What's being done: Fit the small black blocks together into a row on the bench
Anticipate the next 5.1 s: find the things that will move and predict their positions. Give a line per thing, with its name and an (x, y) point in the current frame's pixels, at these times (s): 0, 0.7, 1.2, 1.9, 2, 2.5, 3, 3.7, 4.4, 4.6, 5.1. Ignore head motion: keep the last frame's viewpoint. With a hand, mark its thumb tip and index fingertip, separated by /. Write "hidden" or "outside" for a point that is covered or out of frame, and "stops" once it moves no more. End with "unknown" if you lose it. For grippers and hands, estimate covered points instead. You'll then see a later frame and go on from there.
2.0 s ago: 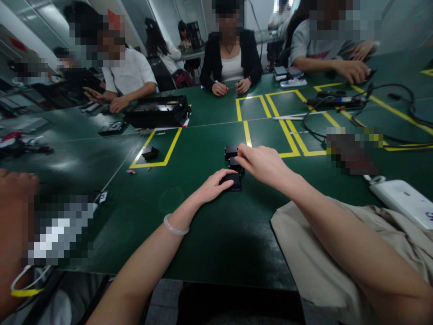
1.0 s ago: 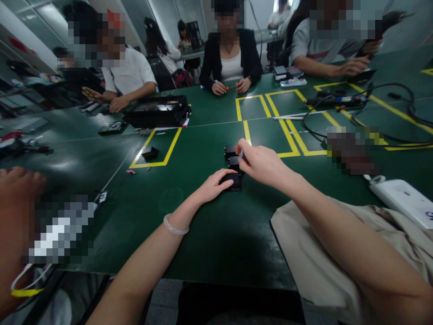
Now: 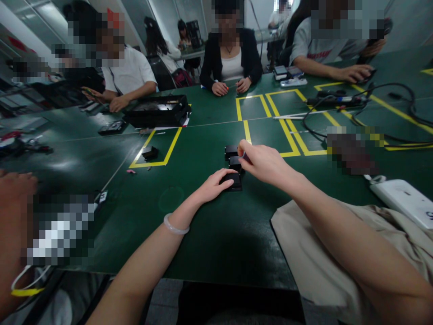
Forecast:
right hand: (240, 159)/(239, 155) (240, 157)/(244, 158) (241, 157)/(244, 156) (242, 157)/(242, 151) (240, 157)/(242, 153) (239, 158)/(242, 155) (235, 158)/(238, 155) (241, 151)/(242, 150) (234, 148)/(239, 150) (235, 148)/(240, 149) (237, 155)/(241, 155)

